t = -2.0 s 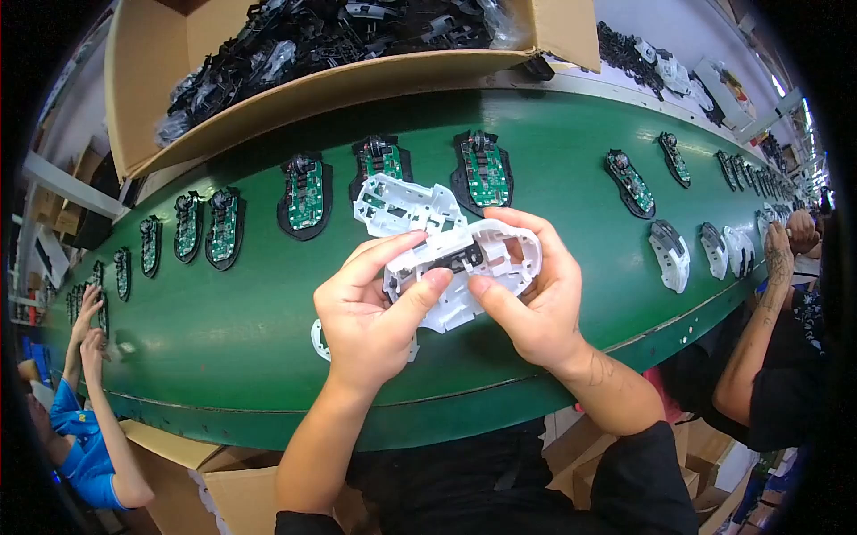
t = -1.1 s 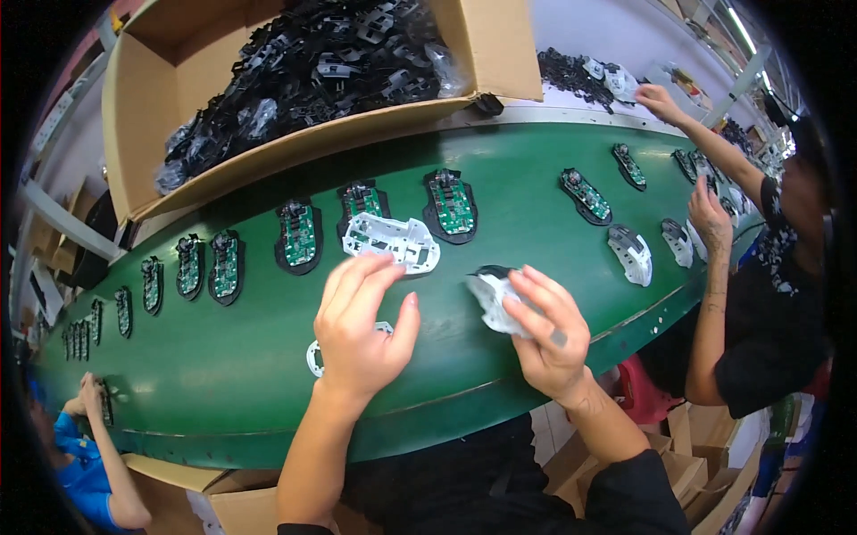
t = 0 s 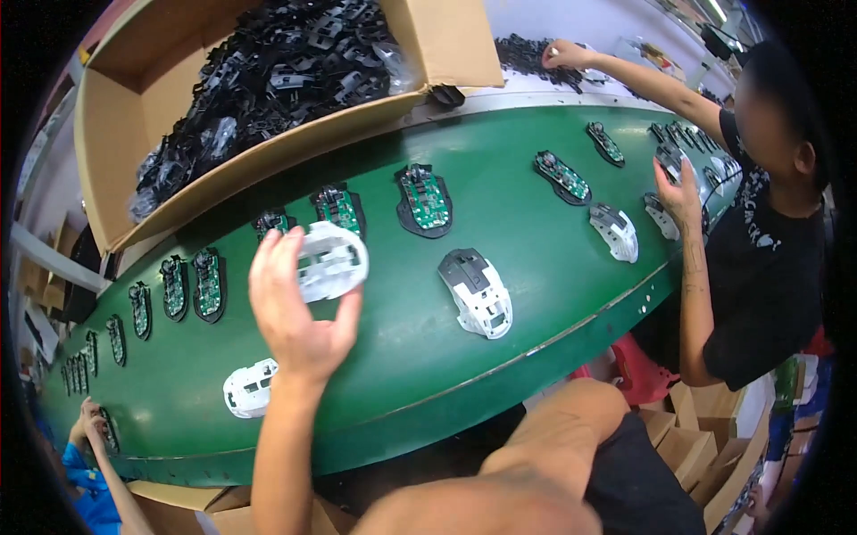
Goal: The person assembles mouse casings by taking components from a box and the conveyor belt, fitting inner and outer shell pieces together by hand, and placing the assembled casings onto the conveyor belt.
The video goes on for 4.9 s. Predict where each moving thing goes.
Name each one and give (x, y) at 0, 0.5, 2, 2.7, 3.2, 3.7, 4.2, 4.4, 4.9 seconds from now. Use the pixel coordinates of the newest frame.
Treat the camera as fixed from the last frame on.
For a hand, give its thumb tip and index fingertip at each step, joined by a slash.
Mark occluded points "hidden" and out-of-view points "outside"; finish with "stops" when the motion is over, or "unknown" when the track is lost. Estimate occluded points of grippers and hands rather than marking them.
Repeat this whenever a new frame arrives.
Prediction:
white mouse shell: (325, 262) (325, 283) (379, 294) (348, 309) (325, 322) (312, 299) (333, 316) (339, 313) (362, 307)
black mouse button cover: hidden hidden hidden (413, 315) (413, 315) (378, 320) (387, 304) (375, 297) (378, 293)
left hand: (344, 282)/(298, 233) (345, 300)/(305, 256) (401, 322)/(367, 262) (318, 296)/(352, 264) (281, 310)/(321, 281) (315, 340)/(293, 264) (337, 329)/(316, 285) (337, 328)/(332, 303) (359, 339)/(362, 322)
right hand: outside outside/(159, 496) (312, 52)/(312, 41) (428, 273)/(411, 253) (414, 329)/(403, 279) (403, 316)/(384, 294) (394, 328)/(394, 292) (383, 328)/(382, 278) (382, 335)/(382, 271)

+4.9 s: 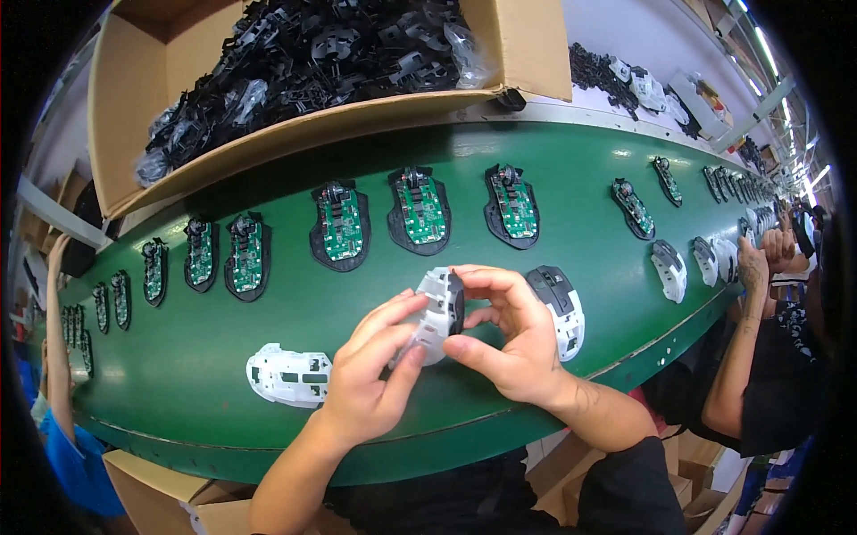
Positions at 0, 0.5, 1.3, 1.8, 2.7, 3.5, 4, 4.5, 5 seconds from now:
white mouse casing with black top: (558, 308) (558, 308) (558, 308) (558, 308) (558, 308) (365, 364) (353, 378) (512, 331) (534, 319)
white mouse shell: (431, 316) (410, 325) (415, 345) (350, 374) (408, 380) (379, 320) (379, 320) (379, 320) (374, 348)
black mouse button cover: (455, 304) (443, 313) (418, 356) (379, 382) (419, 349) (374, 309) (374, 309) (374, 309) (367, 315)
left hand: (421, 350)/(426, 331) (408, 355)/(405, 298) (417, 376)/(403, 328) (359, 370)/(358, 357) (408, 404)/(420, 351) (369, 369)/(350, 314) (364, 387)/(347, 321) (381, 375)/(366, 319) (355, 365)/(343, 308)
right hand: (448, 349)/(460, 278) (428, 362)/(440, 281) (418, 382)/(422, 332) (401, 403)/(383, 366) (528, 316)/(553, 275) (401, 351)/(366, 319) (396, 373)/(359, 327) (515, 348)/(532, 304) (391, 363)/(388, 282)

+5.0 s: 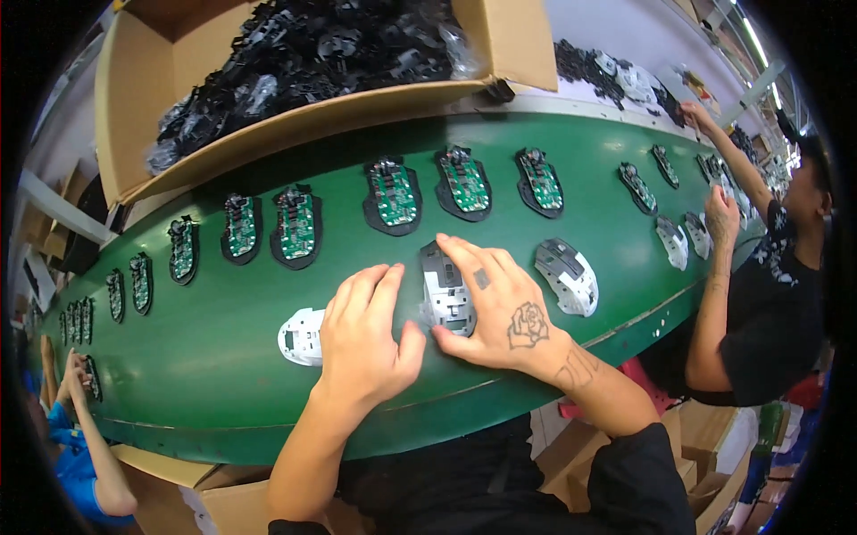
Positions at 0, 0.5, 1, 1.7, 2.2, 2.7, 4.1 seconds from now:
white mouse shell: (447, 294) (436, 287) (447, 284) (397, 300) (362, 281) (375, 308) (367, 311)
black mouse button cover: (441, 263) (423, 258) (446, 252) (429, 283) (390, 253) (389, 282) (368, 251)
left hand: (410, 325)/(399, 270) (382, 294)/(372, 255) (438, 328)/(416, 267) (406, 305)/(388, 266) (387, 284)/(357, 255) (408, 320)/(393, 266) (336, 292)/(368, 265)
right hand: (444, 321)/(444, 243) (455, 315)/(441, 252) (458, 316)/(459, 251) (327, 86)/(332, 81) (336, 67)/(327, 60) (296, 93)/(288, 85) (399, 300)/(398, 280)

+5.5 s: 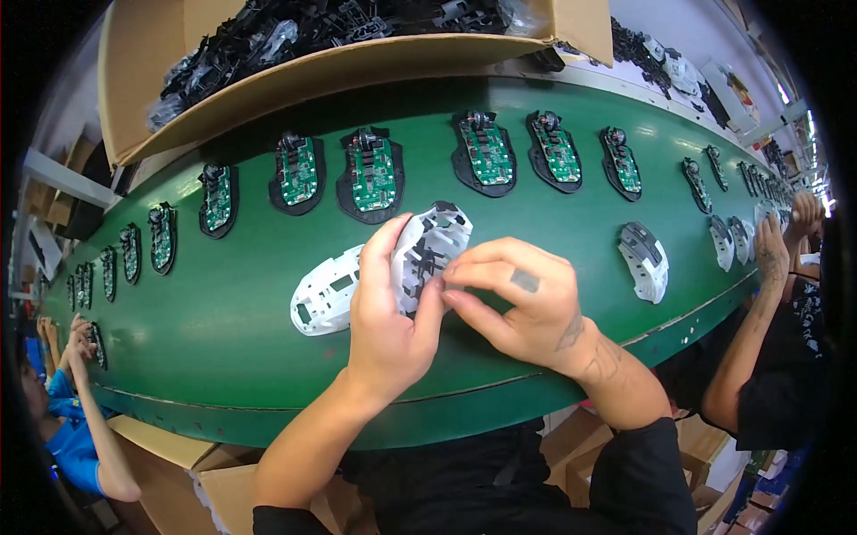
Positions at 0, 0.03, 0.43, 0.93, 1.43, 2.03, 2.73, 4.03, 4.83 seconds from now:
white mouse shell: (428, 257) (428, 256) (433, 265) (425, 269) (426, 273) (419, 269) (423, 276) (414, 345) (388, 298)
black mouse button cover: (446, 209) (445, 208) (457, 222) (446, 220) (442, 223) (431, 224) (429, 243) (400, 382) (325, 299)
small black plastic insert: (427, 263) (426, 263) (433, 266) (427, 269) (423, 271) (413, 274) (413, 271) hidden hidden
left hand: (442, 281)/(409, 218) (439, 280)/(407, 217) (439, 283)/(414, 223) (430, 293)/(405, 228) (424, 301)/(403, 229) (411, 295)/(395, 231) (404, 296)/(397, 253) (394, 328)/(382, 298) (376, 315)/(352, 243)
right hand: (455, 288)/(458, 270) (453, 292)/(455, 275) (457, 283)/(462, 271) (453, 280)/(459, 276) (443, 280)/(451, 276) (440, 286)/(442, 282) (423, 289)/(432, 244) (393, 348)/(402, 295) (411, 345)/(404, 253)

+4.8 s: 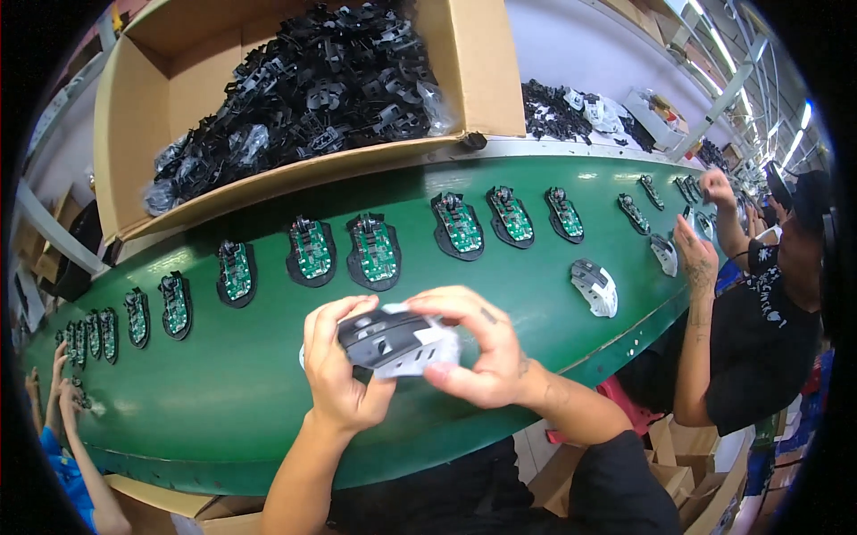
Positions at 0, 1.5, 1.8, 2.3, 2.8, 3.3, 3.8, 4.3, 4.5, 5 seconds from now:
white mouse shell: (402, 344) (538, 301) stops
white mouse shell: (304, 357) (398, 345) (366, 328) (361, 337) (359, 342) (353, 339) (343, 336) (232, 329) (267, 342) (378, 370)
black mouse button cover: (378, 334) hidden hidden (528, 285) stops
small black plastic insert: hidden hidden (303, 105) (374, 323) (357, 336) (356, 335) (381, 315) (330, 329) (312, 333) (276, 342)
left hand: (395, 357)/(373, 302) (426, 363)/(410, 317) (418, 343)/(378, 300) (321, 312)/(374, 297) (312, 320)/(371, 302) (366, 363)/(355, 302) (323, 343)/(341, 301) (269, 349)/(220, 302) (324, 367)/(243, 309) (404, 385)/(386, 332)
right hand: (429, 371)/(418, 304) (301, 123)/(297, 112) (318, 111)/(310, 96) (388, 324)/(393, 304) (374, 336)/(379, 320) (373, 337)/(378, 326) (394, 302)/(392, 297) (296, 356)/(291, 341) (282, 246)/(273, 235) (395, 97)/(367, 80)

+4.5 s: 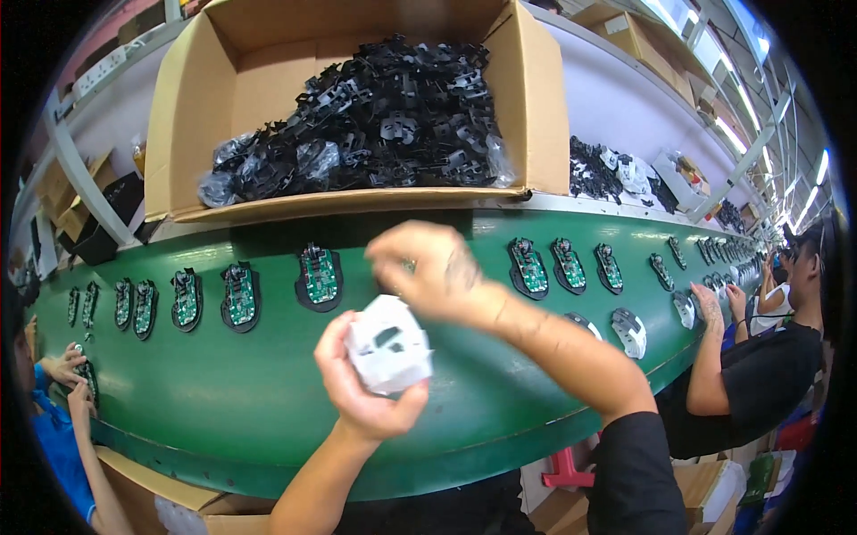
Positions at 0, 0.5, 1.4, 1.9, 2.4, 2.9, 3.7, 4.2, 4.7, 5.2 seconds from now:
white mouse shell: (388, 345) (470, 381) (418, 353) (442, 353) (436, 351) (442, 349) (376, 297) (292, 323) (427, 359) (419, 351)
small black plastic insert: (408, 344) (362, 349) (362, 349) (362, 349) (362, 349) (362, 349) hidden hidden hidden hidden
black mouse button cover: hidden hidden (479, 344) (465, 356) (454, 351) (458, 350) (338, 331) (270, 316) (409, 355) (418, 361)
left hand: (423, 375)/(353, 312) (471, 402)/(466, 352) (447, 379)/(414, 353) (450, 384)/(432, 363) (441, 382)/(426, 348) (441, 380)/(435, 337) (362, 322)/(367, 309) (276, 336)/(275, 306) (414, 380)/(401, 336) (417, 381)/(411, 335)
right hand: (386, 261)/(378, 248) (486, 144)/(462, 123) (451, 365)/(482, 341) (442, 382)/(474, 332) (445, 381)/(461, 324) (444, 384)/(462, 324) (393, 380)/(398, 326) outside (409, 409)/(411, 338) (412, 391)/(420, 331)

